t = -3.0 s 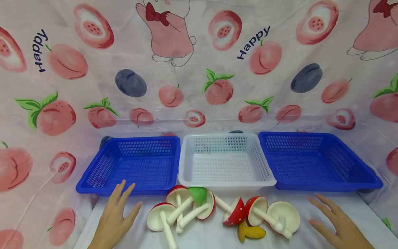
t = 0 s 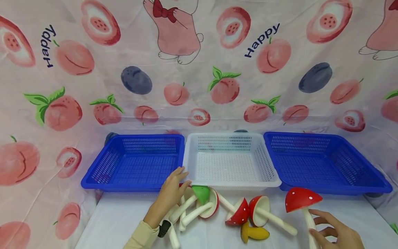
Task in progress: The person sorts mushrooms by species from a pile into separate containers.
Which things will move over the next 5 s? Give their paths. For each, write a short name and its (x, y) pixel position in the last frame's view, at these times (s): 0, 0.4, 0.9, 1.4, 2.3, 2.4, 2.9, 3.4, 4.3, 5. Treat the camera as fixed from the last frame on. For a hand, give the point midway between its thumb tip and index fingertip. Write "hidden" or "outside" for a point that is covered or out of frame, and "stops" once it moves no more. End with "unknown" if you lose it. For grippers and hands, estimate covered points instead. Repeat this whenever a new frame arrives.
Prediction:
red spotted mushroom with wide cap and white stem: (306, 211) (308, 200) (309, 185) (307, 171) (297, 158) (296, 158) (291, 158) (287, 163) (285, 161) (287, 159)
right hand: (307, 221) (311, 210) (310, 192) (309, 179) (300, 164) (298, 162) (293, 162) (290, 168) (288, 169) (292, 168)

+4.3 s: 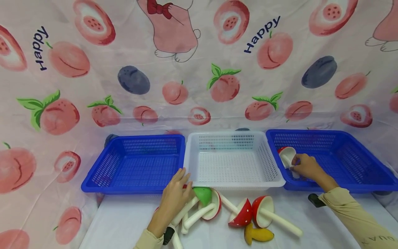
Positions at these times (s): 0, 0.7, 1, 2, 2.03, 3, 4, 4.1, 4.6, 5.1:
red spotted mushroom with wide cap and white stem: (289, 160) (290, 157) (289, 158) (305, 175) (306, 175) (303, 165) stops
right hand: (292, 168) (296, 166) (294, 169) (296, 171) (296, 170) (294, 185) (280, 215) (279, 216) (277, 222) (282, 219)

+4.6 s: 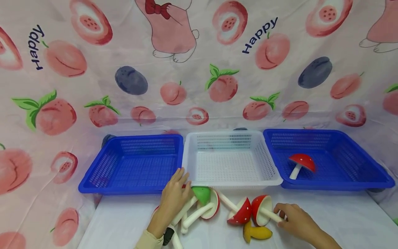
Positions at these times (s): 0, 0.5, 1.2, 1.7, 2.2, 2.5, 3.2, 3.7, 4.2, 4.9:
orange-red mushroom with long white stem: (269, 214) (271, 210) (277, 203) (287, 190) (293, 173) (295, 164) (292, 152) (291, 146) (289, 146) (285, 151)
right hand: (275, 220) (280, 217) (286, 211) (294, 200) (299, 182) (299, 173) (296, 159) (292, 152) (290, 151) (288, 156)

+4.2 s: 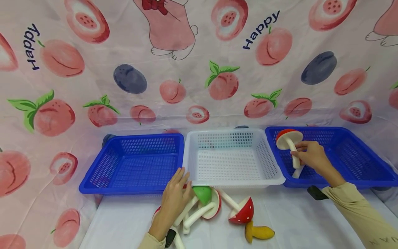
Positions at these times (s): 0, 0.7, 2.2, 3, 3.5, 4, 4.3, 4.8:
orange-red mushroom with long white stem: (292, 145) (288, 150) hidden (289, 156) stops

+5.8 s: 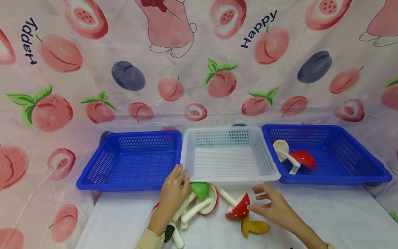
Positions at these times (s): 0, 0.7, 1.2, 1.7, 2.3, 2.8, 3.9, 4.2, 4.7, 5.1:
red spotted mushroom with deep cap and white stem: (235, 204) (235, 205) (238, 201) (245, 202) (260, 205) (272, 202) (311, 178) (318, 174) (330, 166) (340, 158)
right hand: (250, 197) (239, 201) (240, 197) (248, 198) (263, 200) (277, 196) (320, 177) (328, 172) (342, 163) (355, 156)

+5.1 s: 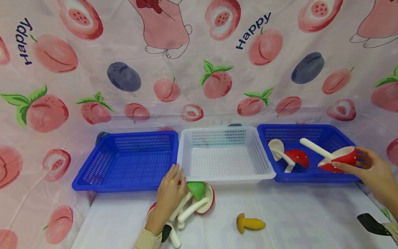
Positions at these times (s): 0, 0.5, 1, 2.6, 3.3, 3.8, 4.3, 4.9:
red spotted mushroom with deep cap and white stem: (333, 157) (334, 156) (331, 156) (322, 163) (328, 165) (332, 165) stops
right hand: (347, 155) (350, 153) (344, 153) (326, 159) (333, 161) (320, 158) (300, 167) (276, 190)

